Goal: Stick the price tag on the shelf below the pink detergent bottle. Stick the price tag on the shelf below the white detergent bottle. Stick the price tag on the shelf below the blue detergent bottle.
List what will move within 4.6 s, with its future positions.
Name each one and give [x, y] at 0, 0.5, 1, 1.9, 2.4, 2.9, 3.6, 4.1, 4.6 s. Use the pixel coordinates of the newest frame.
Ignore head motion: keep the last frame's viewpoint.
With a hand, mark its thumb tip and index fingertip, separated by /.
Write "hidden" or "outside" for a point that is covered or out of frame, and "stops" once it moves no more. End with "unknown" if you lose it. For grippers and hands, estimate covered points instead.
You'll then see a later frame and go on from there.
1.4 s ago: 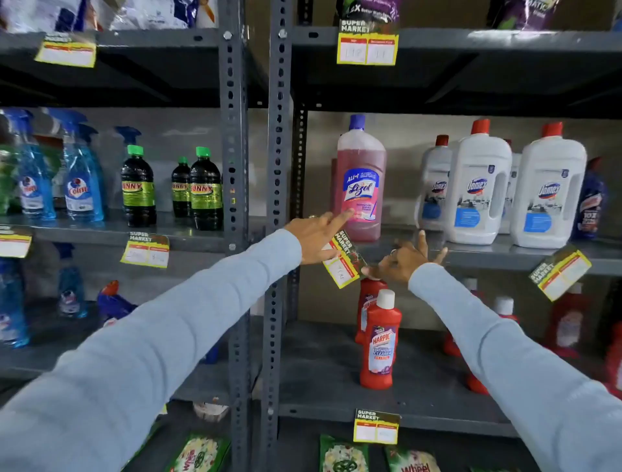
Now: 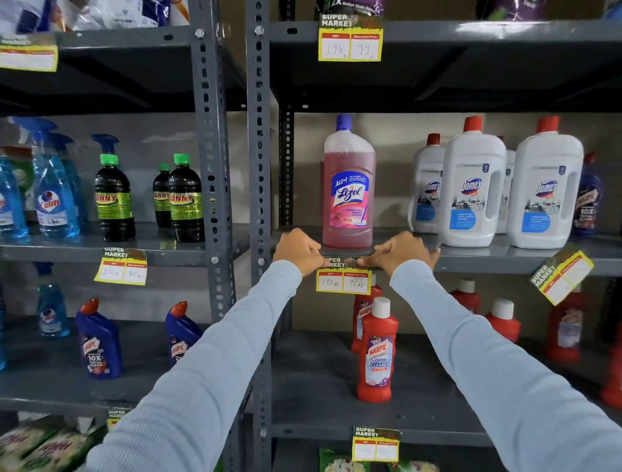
yellow and red price tag: [562, 275] [562, 275] [562, 275] [559, 300] [556, 280] [549, 280] stops
left hand: [330, 260]/[323, 262] [307, 260]/[318, 249] [461, 270]/[459, 260] [532, 284]/[529, 287] [546, 264]/[523, 263] [521, 264]/[517, 245] outside outside outside
right hand: [359, 256]/[376, 260] [388, 259]/[392, 256] [551, 246]/[535, 231] [572, 286]/[564, 273] [569, 264]/[574, 261] [595, 263]/[603, 256] outside outside outside

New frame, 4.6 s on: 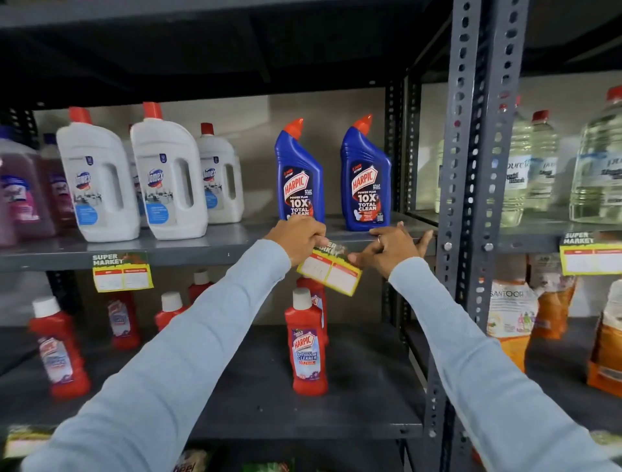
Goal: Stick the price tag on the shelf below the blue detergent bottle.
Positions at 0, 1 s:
right hand: [350, 254]/[359, 259] [352, 242]/[375, 240]

